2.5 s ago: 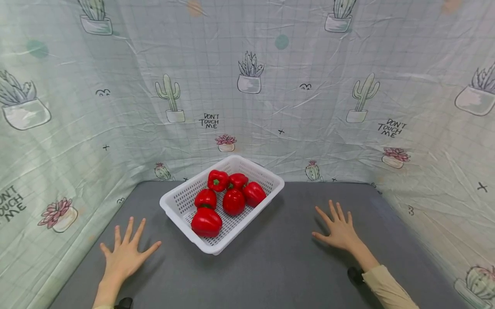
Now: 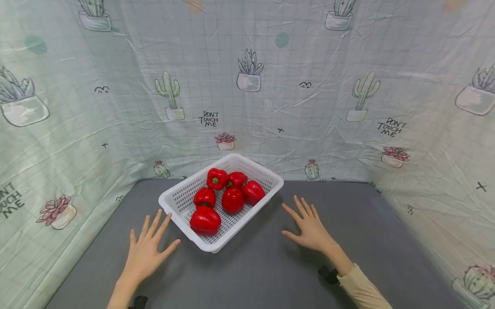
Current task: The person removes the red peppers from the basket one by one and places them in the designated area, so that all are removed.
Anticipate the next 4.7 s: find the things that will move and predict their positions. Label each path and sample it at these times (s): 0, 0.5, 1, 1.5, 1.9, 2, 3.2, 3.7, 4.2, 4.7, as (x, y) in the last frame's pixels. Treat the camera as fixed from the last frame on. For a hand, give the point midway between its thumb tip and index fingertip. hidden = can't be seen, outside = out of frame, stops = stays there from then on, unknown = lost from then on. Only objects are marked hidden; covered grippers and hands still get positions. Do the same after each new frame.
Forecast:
left hand: (173, 228) (188, 221) (189, 213) (185, 205) (178, 203) (177, 203) stops

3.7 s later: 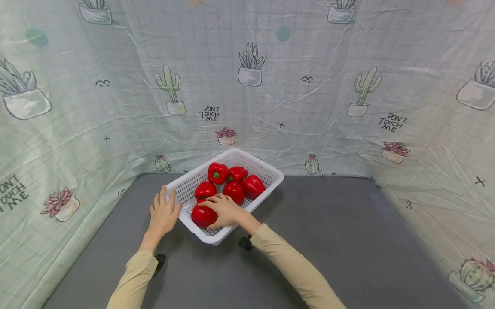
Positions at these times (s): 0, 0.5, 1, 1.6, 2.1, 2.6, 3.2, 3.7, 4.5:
red bell pepper: (204, 215) (204, 215) (204, 214) (203, 206) (202, 200) (207, 197) (238, 192) (269, 191) (296, 185)
right hand: (202, 217) (201, 217) (201, 215) (199, 207) (199, 201) (207, 200) (235, 192) (268, 190) (293, 183)

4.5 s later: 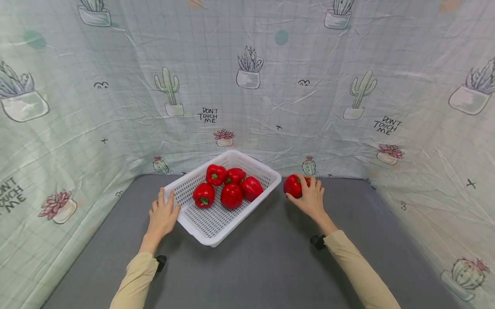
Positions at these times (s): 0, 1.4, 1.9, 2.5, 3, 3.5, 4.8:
right hand: (290, 184) (287, 178) (287, 179) (287, 180) (286, 179) (287, 179) (270, 189)

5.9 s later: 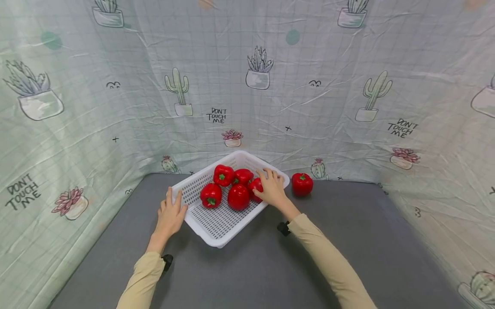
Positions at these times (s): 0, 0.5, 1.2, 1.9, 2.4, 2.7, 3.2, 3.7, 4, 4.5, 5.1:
red bell pepper: (257, 189) (257, 189) (255, 189) (255, 190) (254, 187) (256, 180) (258, 175) (266, 177) (271, 179) (282, 183) (295, 188)
right hand: (254, 181) (253, 181) (250, 182) (251, 184) (251, 183) (251, 179) (256, 175) (265, 177) (270, 178) (280, 183) (293, 189)

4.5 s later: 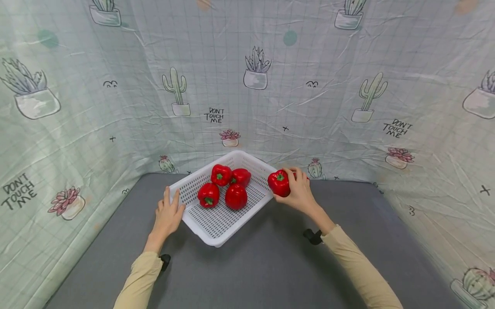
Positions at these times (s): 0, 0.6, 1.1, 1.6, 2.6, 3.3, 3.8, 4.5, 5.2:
red bell pepper: (280, 183) (292, 188) (304, 190) (314, 189) (328, 183) (323, 178) (320, 180) (319, 184) (317, 183)
right hand: (277, 183) (290, 188) (302, 190) (313, 188) (327, 181) (323, 177) (317, 179) (318, 186) (315, 185)

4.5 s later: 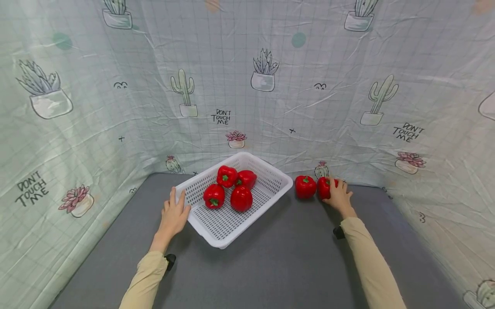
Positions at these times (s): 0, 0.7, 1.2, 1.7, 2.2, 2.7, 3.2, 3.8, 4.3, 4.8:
right hand: (325, 190) (322, 188) (321, 187) (320, 185) (314, 187) (294, 190) (271, 192) (247, 195) (238, 194) (234, 195)

